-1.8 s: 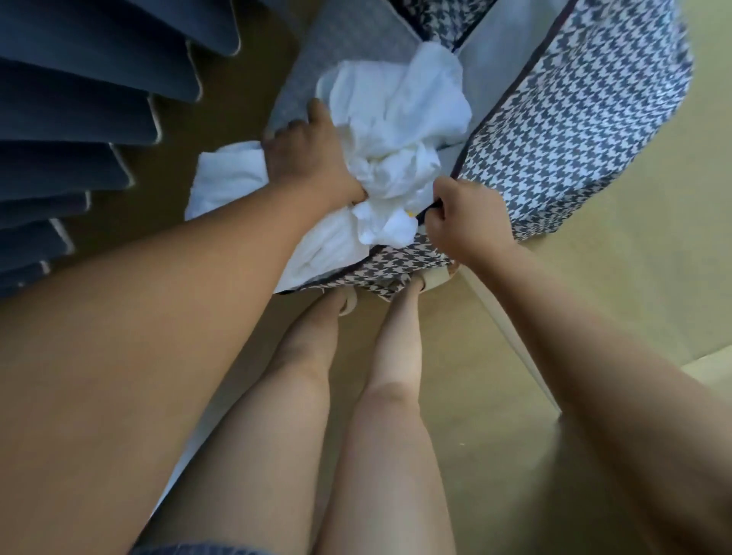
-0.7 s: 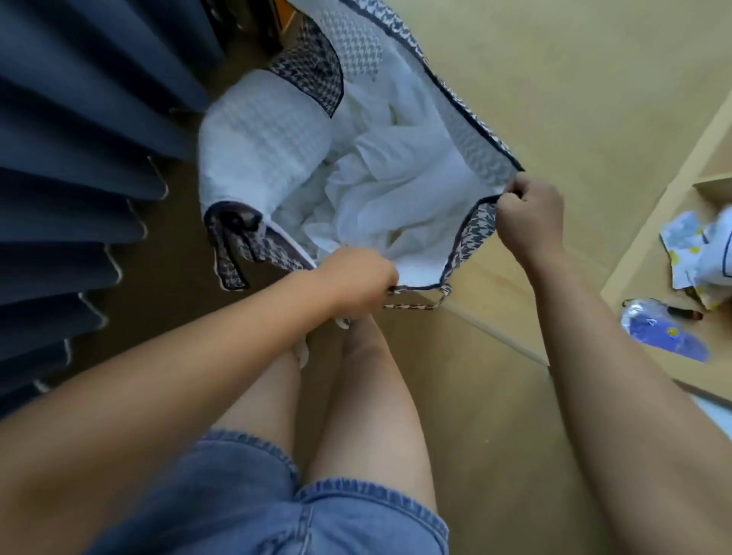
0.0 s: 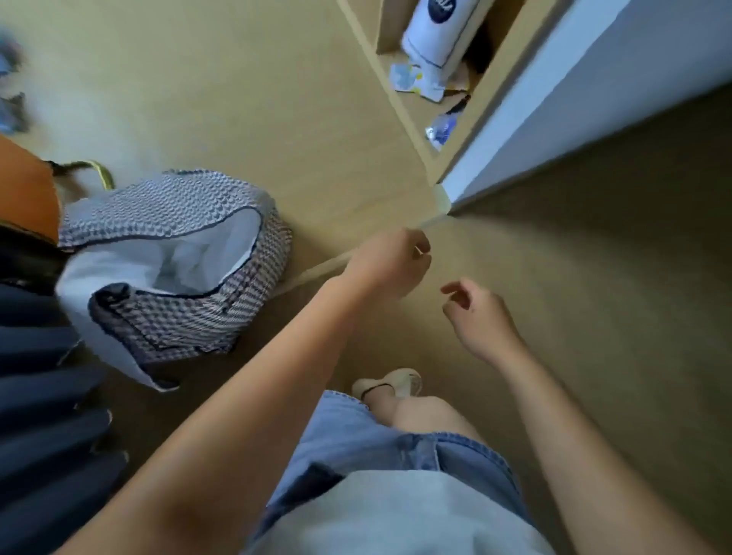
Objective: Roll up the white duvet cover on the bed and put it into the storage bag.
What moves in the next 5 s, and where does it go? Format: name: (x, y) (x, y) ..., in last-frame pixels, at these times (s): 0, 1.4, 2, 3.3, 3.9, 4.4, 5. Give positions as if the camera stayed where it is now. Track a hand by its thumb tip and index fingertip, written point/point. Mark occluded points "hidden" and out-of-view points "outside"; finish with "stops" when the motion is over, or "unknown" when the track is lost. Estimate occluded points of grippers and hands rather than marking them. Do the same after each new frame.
left hand: (425, 252)/(427, 248) outside outside outside outside outside outside
right hand: (448, 299)/(437, 290) outside outside outside outside outside outside

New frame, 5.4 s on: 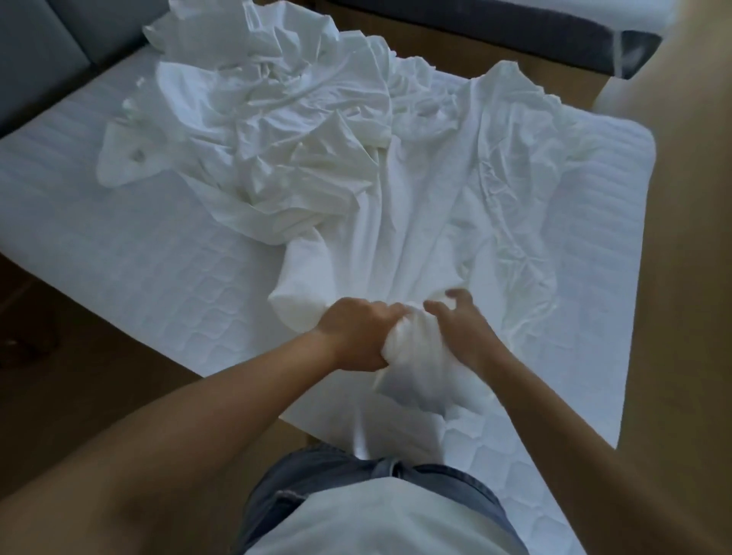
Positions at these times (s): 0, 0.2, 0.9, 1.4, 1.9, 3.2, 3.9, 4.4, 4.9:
white duvet cover: (412, 223) (404, 233) (401, 255) (393, 264) (385, 278) (379, 313) (374, 356) (377, 343) (386, 347)
left hand: (401, 342)/(411, 298) (390, 349)/(386, 337) (377, 359)/(376, 341) (365, 336)/(358, 330) (367, 377)/(364, 341) (348, 405)/(340, 397) (355, 404)/(373, 367) (362, 379)/(358, 333) (356, 388)/(365, 367)
right hand: (422, 301)/(429, 297) (385, 402)/(387, 305) (380, 362)/(385, 351) (367, 350)/(376, 308) (368, 361)/(375, 320) (357, 422)/(359, 356) (367, 388)/(372, 377) (369, 373)/(371, 356) (364, 391)/(369, 351)

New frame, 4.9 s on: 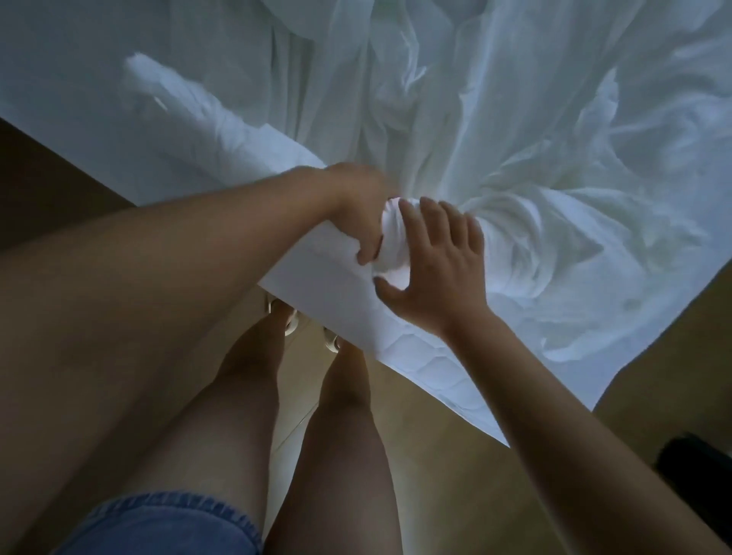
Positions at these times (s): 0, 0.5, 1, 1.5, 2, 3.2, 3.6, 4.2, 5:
white duvet cover: (417, 189) (424, 176) (435, 185) (451, 203) (460, 186) (476, 194) (487, 180) (453, 243) (490, 184)
left hand: (367, 262)/(383, 221) (372, 237)/(400, 166) (377, 240)/(372, 204) (385, 273)/(413, 211) (406, 250)/(442, 168) (402, 269)/(455, 192) (460, 201)/(469, 164) (396, 296)/(405, 258) (446, 238)/(473, 165)
right hand: (382, 274)/(405, 206) (396, 247)/(398, 204) (414, 263)/(424, 182) (417, 273)/(414, 240) (442, 272)/(442, 186) (458, 269)/(483, 178) (475, 249)/(494, 176) (424, 317)/(460, 251) (483, 253)/(514, 183)

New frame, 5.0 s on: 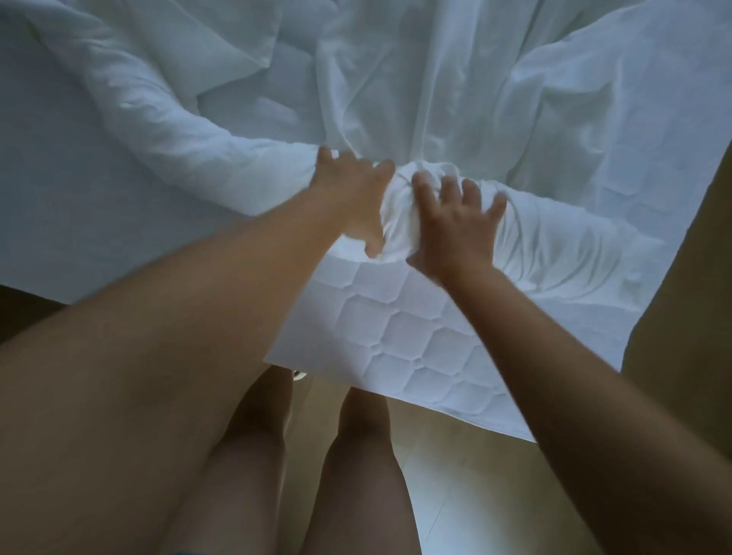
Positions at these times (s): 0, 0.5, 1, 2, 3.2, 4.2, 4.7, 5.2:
white duvet cover: (400, 189) (383, 253) (396, 225) (410, 234) (432, 160) (399, 152) (395, 168) (396, 245)
left hand: (374, 254)/(381, 175) (360, 320)/(369, 279) (380, 286)/(411, 219) (378, 282)/(377, 254) (422, 202)/(402, 185) (411, 146)/(354, 100) (397, 211)/(376, 164) (411, 271)/(388, 246)
right hand: (420, 256)/(424, 179) (390, 338)/(379, 293) (389, 334)/(424, 256) (411, 267)/(407, 204) (454, 196)/(439, 136) (432, 208)/(400, 106) (422, 187)/(389, 153) (403, 283)/(383, 190)

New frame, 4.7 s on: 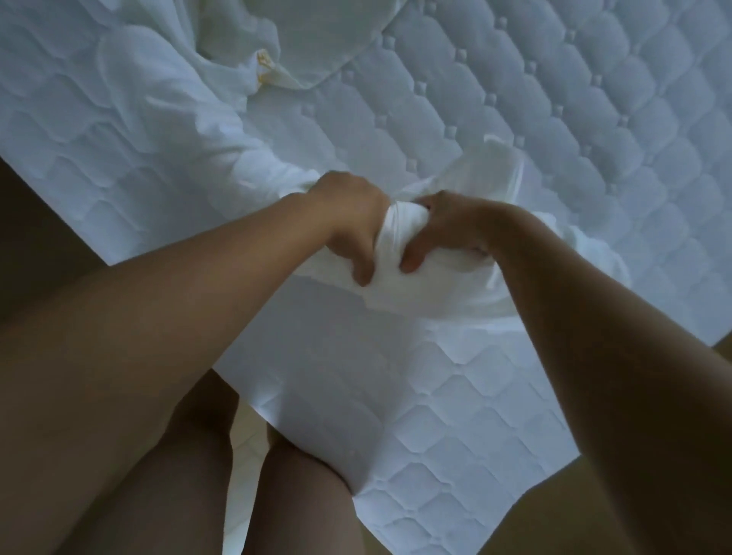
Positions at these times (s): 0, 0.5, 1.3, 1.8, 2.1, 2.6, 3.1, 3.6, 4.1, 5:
white duvet cover: (389, 240) (351, 306) (270, 280) (207, 268) (229, 272) (360, 335) (417, 414) (415, 395) (390, 361) (378, 347)
left hand: (369, 278)/(376, 226) (350, 338)/(347, 302) (230, 294)/(272, 249) (152, 142)/(98, 93) (184, 194)/(205, 173) (314, 275)/(362, 256) (343, 458)/(422, 357) (374, 436)/(421, 374) (379, 427)/(383, 386) (375, 404)/(434, 324)
right hand: (399, 271)/(393, 224) (337, 344)/(366, 254) (255, 319)/(273, 263) (246, 328)/(241, 236) (236, 327)/(235, 234) (290, 369)/(296, 306) (383, 424)/(378, 418) (521, 450)/(530, 502) (374, 412)/(434, 320) (375, 405)/(425, 337)

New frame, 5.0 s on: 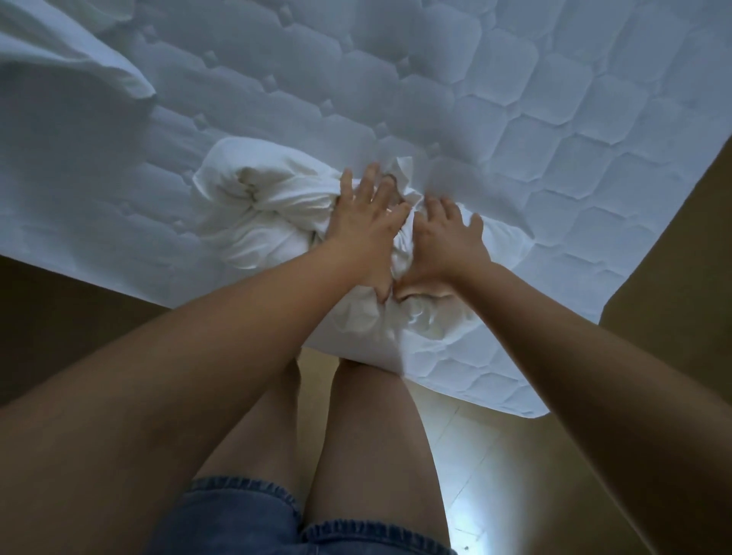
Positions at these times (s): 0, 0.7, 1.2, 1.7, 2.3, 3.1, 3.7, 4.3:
white duvet cover: (366, 240) (359, 284) outside outside outside outside outside outside
left hand: (390, 292)/(412, 187) (368, 327)/(392, 255) outside outside outside outside outside outside
right hand: (386, 293)/(412, 205) (374, 329)/(411, 271) outside outside outside outside outside outside

